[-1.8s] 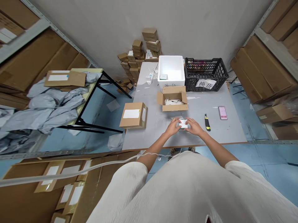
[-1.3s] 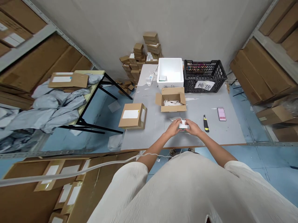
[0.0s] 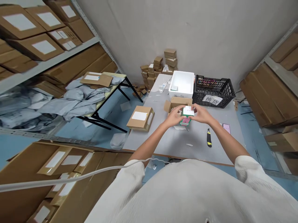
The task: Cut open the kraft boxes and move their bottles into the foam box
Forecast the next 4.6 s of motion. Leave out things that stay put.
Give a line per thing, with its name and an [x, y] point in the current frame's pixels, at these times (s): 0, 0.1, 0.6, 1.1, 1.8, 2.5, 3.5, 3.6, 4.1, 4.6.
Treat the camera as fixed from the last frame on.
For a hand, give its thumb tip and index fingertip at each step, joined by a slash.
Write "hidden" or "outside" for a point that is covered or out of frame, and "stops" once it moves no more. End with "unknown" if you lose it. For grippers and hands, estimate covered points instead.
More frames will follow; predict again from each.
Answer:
small white and green product carton: [188, 114] [186, 108] [181, 84] [180, 84] [178, 89] [181, 89] stops
open kraft box with paper padding: [179, 107] [179, 107] [179, 107] [179, 107] [179, 107] [178, 109] [176, 116] [175, 117] [152, 111] [104, 112]
left hand: [185, 117]/[185, 107] [182, 112]/[182, 102] [171, 103]/[173, 98] [171, 98]/[173, 94] [170, 99]/[172, 97] [164, 106]/[162, 102] [168, 125]/[166, 117] [166, 127]/[164, 119] [146, 124]/[141, 115] [102, 126]/[94, 120]
right hand: [190, 117]/[192, 111] [188, 113]/[190, 107] [184, 89]/[184, 83] [182, 86]/[182, 83] [178, 91]/[179, 90] [189, 103]/[192, 99] [187, 121]/[187, 116] [186, 122]/[186, 116] [167, 114]/[169, 109] [125, 112]/[127, 105]

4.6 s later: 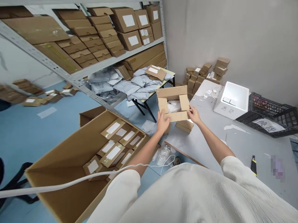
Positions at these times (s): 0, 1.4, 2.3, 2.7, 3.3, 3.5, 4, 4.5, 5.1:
open kraft box with paper padding: [174, 105] [156, 127] stops
taped kraft box with white labels: [185, 125] [192, 119] [227, 139] [224, 141] [224, 143] [224, 143] [216, 143] [220, 142] [223, 145]
left hand: [169, 116]/[164, 109] [189, 129]/[188, 123] [227, 154]/[227, 147] unknown
right hand: [187, 110]/[188, 104] [196, 129]/[196, 127] [240, 151]/[238, 150] [238, 153]/[237, 152] [236, 156]/[239, 151] [235, 155]/[239, 150] [229, 151]/[234, 142] [235, 147]/[242, 141] [239, 152]/[240, 149]

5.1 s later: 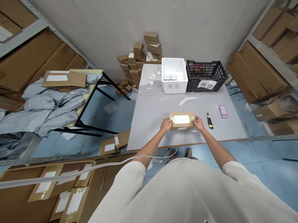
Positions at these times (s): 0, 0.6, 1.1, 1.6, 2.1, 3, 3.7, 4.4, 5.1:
taped kraft box with white labels: [182, 121] [182, 118] [182, 120] [182, 123] [183, 125] [184, 121] [187, 119] [179, 118] [186, 115]
left hand: [172, 119]/[170, 118] [174, 119]/[167, 111] [172, 117]/[168, 115] [172, 121]/[169, 119] [175, 121]/[169, 117] [173, 123]/[171, 119] unknown
right hand: [193, 119]/[195, 116] [192, 120]/[195, 111] [193, 117]/[196, 114] [193, 120]/[194, 118] [191, 121]/[194, 116] [194, 121]/[195, 118] [198, 119]/[198, 115] [185, 119]/[191, 113] [191, 116]/[195, 109]

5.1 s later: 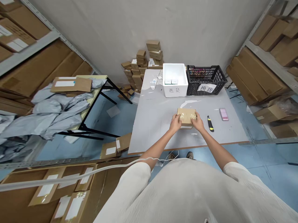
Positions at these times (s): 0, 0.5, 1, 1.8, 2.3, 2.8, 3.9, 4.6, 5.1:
taped kraft box with white labels: [186, 118] [181, 117] [173, 116] [172, 120] [185, 119] [187, 118] [186, 119] stops
black and yellow utility knife: [210, 125] [210, 125] [210, 125] [210, 125] [210, 125] [210, 125] [208, 114] [184, 118] [183, 118]
left hand: [179, 120]/[181, 114] [186, 121]/[188, 116] [172, 117]/[170, 111] [162, 122]/[162, 117] [175, 123]/[175, 118] [184, 123]/[185, 119] [184, 127]/[187, 122] [179, 130]/[181, 122] [179, 131]/[181, 122]
right hand: [191, 118]/[195, 111] [192, 114]/[191, 112] [183, 120]/[184, 117] [181, 121]/[183, 119] [194, 120]/[195, 118] [203, 119]/[203, 118] [207, 116]/[207, 115] [186, 119]/[184, 118] [185, 119]/[183, 118]

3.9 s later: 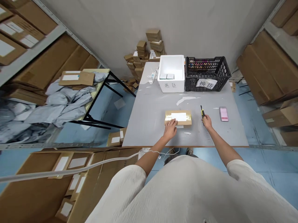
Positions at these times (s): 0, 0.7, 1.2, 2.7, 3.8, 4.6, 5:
black and yellow utility knife: [203, 115] [173, 118] [171, 118] [189, 117] [202, 117] [197, 118] [201, 124]
left hand: [175, 128]/[178, 121] [168, 130]/[172, 122] [168, 131]/[172, 121] [171, 128]/[172, 120] [183, 124]/[185, 119] stops
right hand: [202, 116]/[202, 116] [176, 119]/[175, 117] [175, 119]/[174, 118] [192, 117]/[191, 118] [203, 120]/[202, 119] [199, 119]/[198, 121] [200, 125]/[202, 127]

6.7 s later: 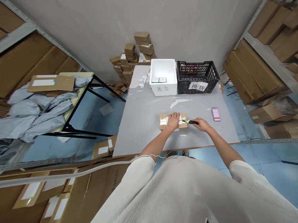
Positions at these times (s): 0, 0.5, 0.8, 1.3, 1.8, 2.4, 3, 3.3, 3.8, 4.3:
black and yellow utility knife: [192, 122] [192, 122] [197, 117] [175, 114] [180, 119] [181, 114] [183, 118] [183, 121] [189, 121] [188, 122]
left hand: [177, 121]/[180, 114] [176, 122]/[179, 114] [177, 121]/[179, 115] [172, 130]/[172, 123] [166, 125]/[166, 120] [181, 129]/[174, 118] [168, 131]/[175, 120] [172, 132]/[176, 122] [173, 133]/[176, 124] [173, 133]/[177, 125]
right hand: [194, 125]/[191, 121] [194, 124]/[192, 120] [198, 120]/[198, 115] [177, 117]/[176, 115] [180, 121]/[181, 119] [181, 117]/[182, 117] [183, 119]/[184, 120] [183, 122]/[184, 123] [189, 123]/[190, 123] [189, 122]/[188, 122]

